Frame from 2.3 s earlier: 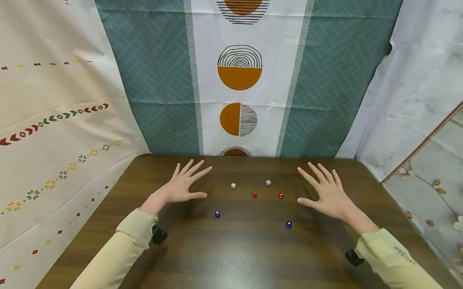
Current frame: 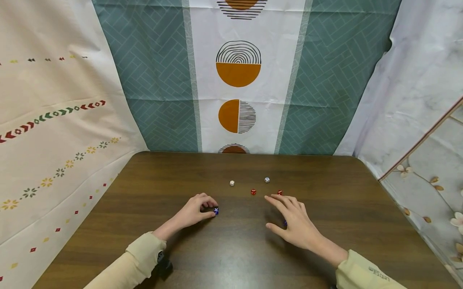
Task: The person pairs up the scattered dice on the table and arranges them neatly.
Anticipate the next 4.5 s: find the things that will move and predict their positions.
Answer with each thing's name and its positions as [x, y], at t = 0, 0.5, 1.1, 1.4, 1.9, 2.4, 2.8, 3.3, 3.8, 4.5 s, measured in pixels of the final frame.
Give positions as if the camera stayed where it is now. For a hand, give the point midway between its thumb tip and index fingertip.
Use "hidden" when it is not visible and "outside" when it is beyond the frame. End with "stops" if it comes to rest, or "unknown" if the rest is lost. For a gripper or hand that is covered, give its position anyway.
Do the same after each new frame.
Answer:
blue die: [216, 211] [216, 211] [224, 213] [229, 215] [236, 217] [241, 221] [244, 222] stops
left hand: [214, 212] [213, 213] [221, 215] [226, 217] [233, 220] [239, 223] [241, 224] [244, 225] stops
right hand: [263, 211] [261, 215] [259, 217] [256, 217] [253, 217] [250, 220] [249, 221] [247, 224] stops

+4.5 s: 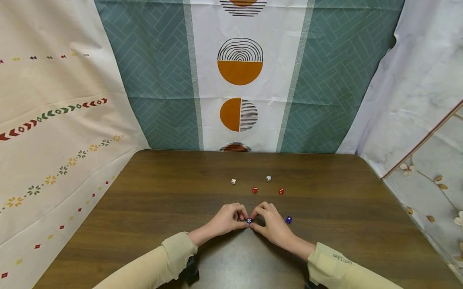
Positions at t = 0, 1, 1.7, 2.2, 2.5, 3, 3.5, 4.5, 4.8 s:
blue die: [289, 220] [289, 220] [289, 220] [289, 220] [287, 219] [285, 218] [281, 218] [258, 221] [256, 222]
right hand: [248, 224] [258, 214] [286, 209] [286, 218] [284, 219] [281, 218] [278, 219] [256, 223] [254, 224]

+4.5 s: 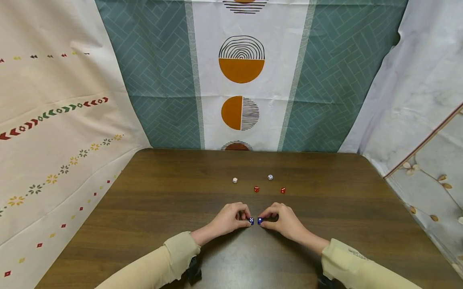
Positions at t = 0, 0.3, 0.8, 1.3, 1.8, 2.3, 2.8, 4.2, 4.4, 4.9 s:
right hand: [258, 223] [256, 223] [255, 224] [255, 223] [256, 224] [255, 223] [255, 223] [283, 190] [282, 191] [280, 192]

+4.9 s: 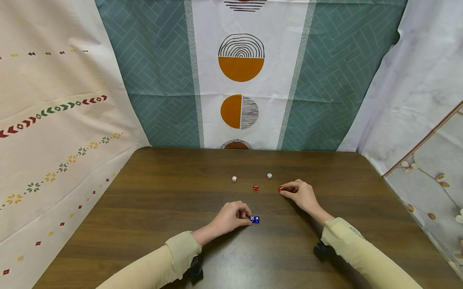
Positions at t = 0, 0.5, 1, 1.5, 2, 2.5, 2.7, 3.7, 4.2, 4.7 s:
red die: [281, 189] [270, 193] [258, 203] [256, 208] stops
red die: [256, 188] [256, 188] [256, 188] [256, 188] [256, 188] [256, 188] [256, 188] [257, 188] [257, 187] [252, 197]
left hand: [250, 222] [250, 222] [250, 221] [249, 221] [250, 222] [247, 220] [247, 209] [254, 188] [255, 189] [250, 198]
right hand: [279, 191] [267, 194] [255, 204] [253, 209] stops

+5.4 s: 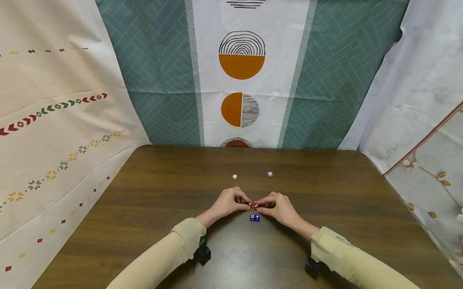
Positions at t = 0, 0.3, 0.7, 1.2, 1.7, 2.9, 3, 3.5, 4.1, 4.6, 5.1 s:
left hand: [249, 207] [249, 207] [249, 208] [250, 208] [250, 208] [250, 208] [251, 207] [246, 206] [231, 174] [233, 177] [233, 178]

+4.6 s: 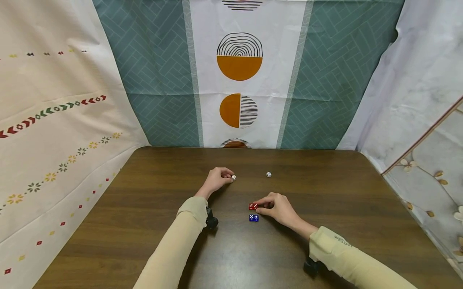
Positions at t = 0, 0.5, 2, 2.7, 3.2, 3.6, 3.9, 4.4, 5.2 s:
white die: [234, 177] [233, 177] [248, 191] [251, 195] stops
left hand: [231, 178] [231, 179] [246, 193] [248, 197] stops
right hand: [254, 208] [253, 208] [253, 208] [253, 208] [253, 208] [253, 208] [254, 209] [264, 180] [267, 175]

